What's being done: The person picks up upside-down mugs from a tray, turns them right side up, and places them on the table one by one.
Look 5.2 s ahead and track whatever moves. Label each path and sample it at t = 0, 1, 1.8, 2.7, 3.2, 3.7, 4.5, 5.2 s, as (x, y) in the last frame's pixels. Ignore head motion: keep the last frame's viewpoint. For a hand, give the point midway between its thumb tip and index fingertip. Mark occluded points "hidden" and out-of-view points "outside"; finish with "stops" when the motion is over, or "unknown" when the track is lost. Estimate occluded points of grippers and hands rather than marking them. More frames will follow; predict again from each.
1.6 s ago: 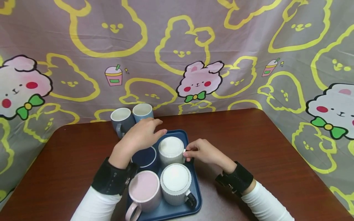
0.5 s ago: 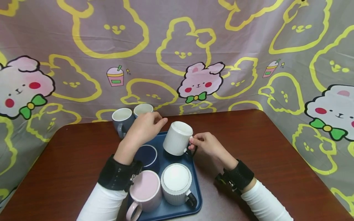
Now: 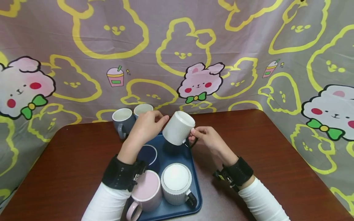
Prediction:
white ribbed mug with black handle: (179, 128) (181, 110) (182, 101) (181, 98) (181, 97) (179, 97) (182, 95) (173, 93)
left hand: (160, 119) (160, 113) (167, 114) (170, 115) (170, 112) (168, 109) (165, 105) (163, 100)
right hand: (182, 132) (184, 118) (185, 110) (183, 108) (181, 110) (177, 112) stops

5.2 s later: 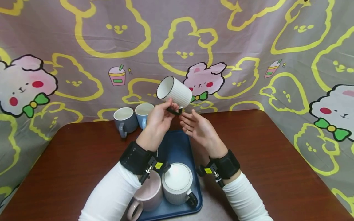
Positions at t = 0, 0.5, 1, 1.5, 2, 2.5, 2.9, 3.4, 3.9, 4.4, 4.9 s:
white ribbed mug with black handle: (175, 93) (172, 93) (172, 97) (171, 101) (171, 103) (172, 107) (171, 108) (171, 110) (171, 112) stops
left hand: (164, 99) (165, 97) (165, 100) (165, 104) (165, 105) (167, 111) (165, 113) (168, 115) (167, 117) stops
right hand: (179, 111) (187, 112) (193, 112) (197, 119) (200, 124) (203, 125) (205, 125) (205, 126) (205, 126) (207, 127) (207, 127)

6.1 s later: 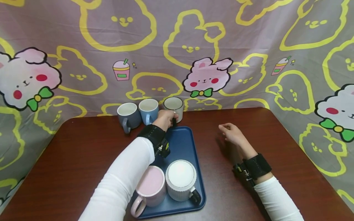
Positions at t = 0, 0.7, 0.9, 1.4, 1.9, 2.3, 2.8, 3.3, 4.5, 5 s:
left hand: (170, 115) (171, 115) (170, 112) (165, 106) (161, 101) (152, 105) (139, 115) (129, 127) (130, 151) (133, 161)
right hand: (211, 125) (212, 125) (211, 125) (211, 126) (209, 127) (207, 127) (206, 128) (203, 129) (197, 130) (194, 131)

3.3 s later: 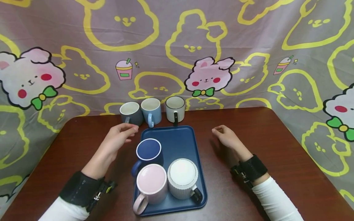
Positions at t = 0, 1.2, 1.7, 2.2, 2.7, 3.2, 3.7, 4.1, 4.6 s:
left hand: (132, 126) (132, 150) (135, 159) (135, 164) (135, 165) (135, 166) (136, 165) (136, 165) (135, 161)
right hand: (205, 129) (198, 129) (195, 131) (193, 131) (188, 130) (183, 130) (179, 130) (176, 130) (174, 128)

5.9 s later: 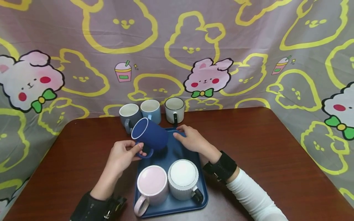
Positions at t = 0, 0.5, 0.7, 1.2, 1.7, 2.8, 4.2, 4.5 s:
navy blue mug: (150, 135) (153, 125) (154, 121) (156, 114) (161, 106) (168, 97) (172, 97) (171, 96)
left hand: (137, 144) (140, 136) (141, 132) (143, 126) (146, 120) (156, 112) (161, 111) (162, 112)
right hand: (168, 130) (168, 131) (166, 130) (165, 128) (161, 125) (165, 116) (172, 112) (172, 112)

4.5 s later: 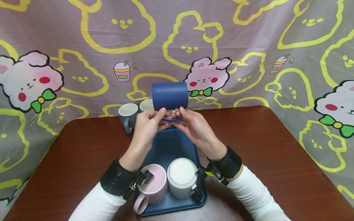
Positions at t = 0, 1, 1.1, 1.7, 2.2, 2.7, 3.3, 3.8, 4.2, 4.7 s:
navy blue mug: (170, 96) (179, 95) (180, 95) (190, 96) (194, 100) (197, 102) (198, 105) (197, 106) (196, 107) (195, 109)
left hand: (160, 111) (162, 112) (162, 112) (149, 112) (143, 120) (140, 128) (138, 134) (133, 135) (131, 136) unknown
right hand: (171, 111) (181, 108) (182, 108) (189, 107) (190, 108) (191, 109) (192, 110) (190, 111) (189, 112) (188, 113)

